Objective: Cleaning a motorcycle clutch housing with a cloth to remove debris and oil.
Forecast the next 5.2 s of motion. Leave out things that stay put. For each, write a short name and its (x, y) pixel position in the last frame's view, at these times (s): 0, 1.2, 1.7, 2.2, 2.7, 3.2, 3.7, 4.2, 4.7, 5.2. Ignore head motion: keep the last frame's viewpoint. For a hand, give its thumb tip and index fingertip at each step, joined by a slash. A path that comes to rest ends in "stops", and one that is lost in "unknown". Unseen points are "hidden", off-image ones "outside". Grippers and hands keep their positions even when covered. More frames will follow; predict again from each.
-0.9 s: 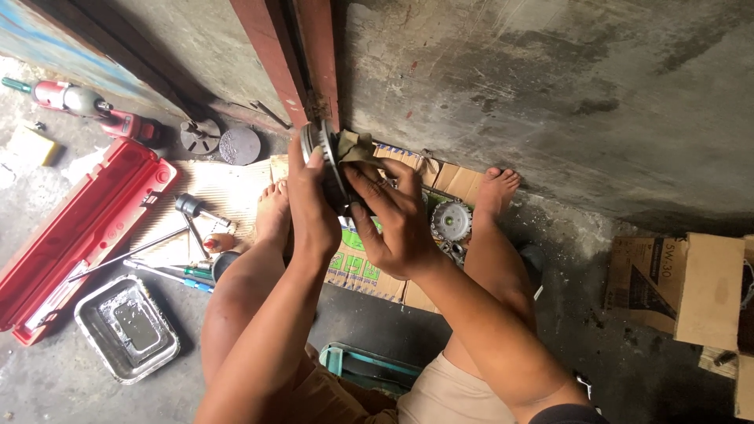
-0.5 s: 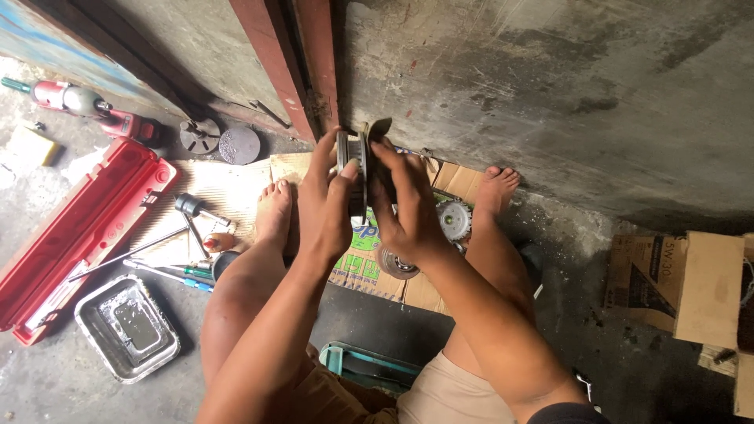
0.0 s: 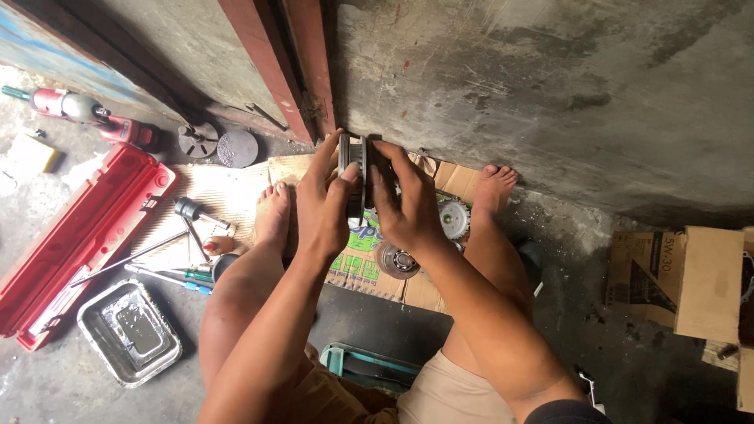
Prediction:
round metal clutch assembly: (353, 177) (317, 165) (289, 163) (309, 167) (347, 176) (351, 179) (355, 182) (335, 169) (336, 172) (345, 177)
dirty olive cloth: (376, 163) (363, 166) (329, 176) (340, 164) (369, 158) (373, 170) (390, 171) (374, 173) (375, 172) (377, 152)
left hand: (353, 169)/(342, 129) (282, 147)/(302, 149) (243, 147)/(280, 144) (282, 159)/(312, 160) (351, 166)/(336, 123) (347, 171)/(343, 131) (352, 176)/(352, 130) (304, 157)/(305, 136) (304, 168)/(303, 144) (318, 161)/(323, 134)
right hand: (375, 174)/(365, 145) (378, 162)/(366, 193) (330, 212)/(317, 181) (337, 208)/(325, 172) (376, 181)/(367, 150) (383, 167)/(368, 149) (390, 158)/(369, 167) (373, 172)/(373, 141) (392, 161)/(381, 159) (400, 154)/(382, 160)

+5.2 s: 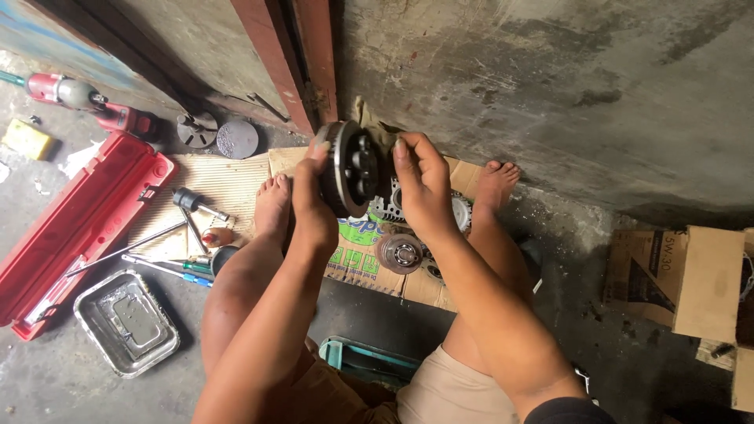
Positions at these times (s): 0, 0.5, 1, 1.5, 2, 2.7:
round metal clutch assembly: (346, 168) (313, 155) (314, 155) (314, 156) (334, 161) (350, 170)
dirty olive cloth: (379, 144) (360, 190) (368, 154) (345, 161) (365, 146) (369, 159)
left hand: (319, 152)/(323, 125) (287, 146)/(281, 110) (274, 153)/(299, 139) (299, 158)/(297, 122) (332, 162)/(310, 112) (345, 172)/(344, 130)
right hand: (402, 145)/(384, 151) (360, 179)/(357, 168) (376, 178)/(376, 149) (353, 192)/(341, 161) (372, 185)/(367, 145) (377, 190)/(373, 147)

